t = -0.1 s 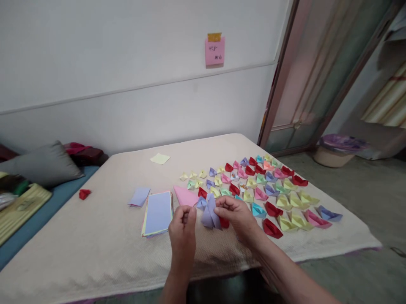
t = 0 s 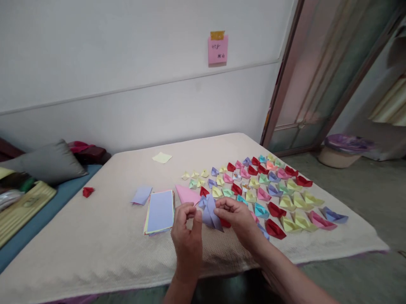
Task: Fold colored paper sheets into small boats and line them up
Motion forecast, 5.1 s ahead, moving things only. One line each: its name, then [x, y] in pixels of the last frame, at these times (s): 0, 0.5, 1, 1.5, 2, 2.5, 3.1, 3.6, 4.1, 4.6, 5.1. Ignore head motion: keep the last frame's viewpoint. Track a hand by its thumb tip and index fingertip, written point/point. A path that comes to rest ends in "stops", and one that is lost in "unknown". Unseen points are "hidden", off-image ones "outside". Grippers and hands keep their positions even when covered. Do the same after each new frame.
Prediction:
lavender folded paper boat: [211, 213] [206, 216] [206, 215] [206, 219] [208, 222] [208, 226] [208, 225] [209, 230] [210, 234] [212, 231] [202, 219]
left hand: [198, 211]/[198, 210] [198, 213]/[202, 211] [202, 212]/[200, 209] [199, 212]/[204, 214] [191, 206]/[195, 211] [197, 209]/[199, 210] [200, 215]/[201, 213] [201, 212]/[204, 218] [204, 219]/[203, 218] [201, 212]/[203, 226] [190, 207]/[191, 219]
right hand: [214, 210]/[216, 209] [210, 216]/[207, 211] [211, 215]/[206, 212] [210, 217]/[204, 214] [209, 216]/[209, 211] [208, 221]/[208, 215] [207, 221]/[208, 215] [209, 224]/[209, 217] [209, 230]/[208, 222] [211, 227]/[210, 218] [211, 220]/[212, 213]

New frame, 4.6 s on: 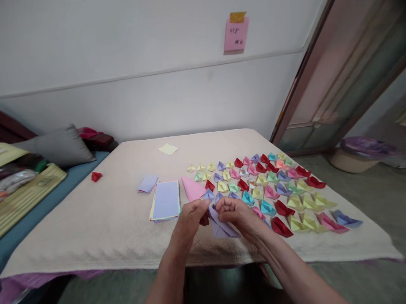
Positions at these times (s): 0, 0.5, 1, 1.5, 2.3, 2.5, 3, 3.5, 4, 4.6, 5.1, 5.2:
lavender folded paper boat: [219, 222] [210, 210] [211, 209] [214, 208] [221, 218] [221, 215] [219, 213] [220, 210] [216, 203] [217, 204] [221, 203] [221, 205]
left hand: [210, 203]/[211, 217] [198, 198]/[199, 209] [201, 204]/[197, 194] [202, 208]/[206, 205] [225, 228]/[222, 198] [221, 218]/[216, 196] [219, 214]/[216, 207] [217, 211]/[215, 208] [215, 212]/[213, 210] [207, 202]/[204, 198] [217, 209]/[220, 211] [213, 206]/[214, 209]
right hand: [219, 219]/[218, 210] [220, 212]/[220, 205] [224, 212]/[219, 207] [227, 212]/[225, 215] [225, 212]/[222, 208] [225, 214]/[223, 208] [223, 212]/[228, 212] [223, 206]/[225, 206] [226, 208]/[226, 207] [226, 206]/[231, 200] [227, 201]/[233, 201] [230, 197]/[234, 200]

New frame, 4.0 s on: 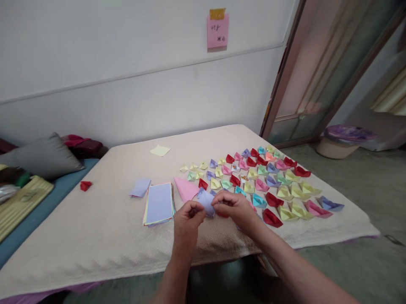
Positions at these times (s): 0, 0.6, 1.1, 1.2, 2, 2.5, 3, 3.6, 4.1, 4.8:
left hand: [205, 212]/[203, 210] [197, 203]/[195, 199] [207, 208]/[210, 210] [204, 206]/[205, 208] [200, 202]/[204, 201] [202, 207]/[205, 198] [202, 210]/[205, 208] [208, 208]/[200, 196] [211, 209]/[213, 208] [210, 210]/[204, 199]
right hand: [216, 206]/[215, 206] [216, 204]/[220, 198] [216, 200]/[222, 199] [218, 195]/[223, 198] [210, 205]/[211, 208] [211, 202]/[212, 204] [216, 206]/[211, 209] [214, 203]/[218, 200] [212, 209]/[213, 209] [215, 207]/[209, 204]

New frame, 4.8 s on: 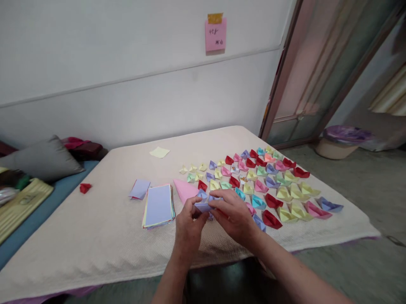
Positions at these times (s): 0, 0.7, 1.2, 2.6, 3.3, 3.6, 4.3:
left hand: [209, 212]/[203, 200] [213, 216]/[209, 202] [205, 208]/[209, 205] [206, 212]/[209, 207] [204, 211]/[209, 206] [205, 210]/[207, 206] [195, 207]/[198, 209]
right hand: [214, 208]/[208, 206] [211, 211]/[213, 213] unknown

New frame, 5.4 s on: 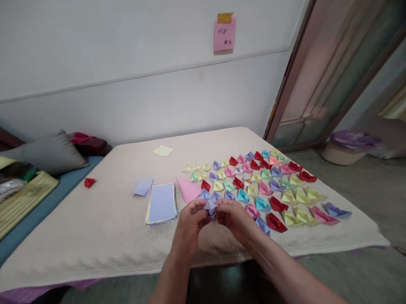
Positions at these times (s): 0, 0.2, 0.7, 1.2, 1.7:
left hand: [209, 211]/[208, 203] [208, 208]/[207, 202] [210, 211]/[209, 207] [210, 213]/[209, 214] [209, 209]/[209, 214]

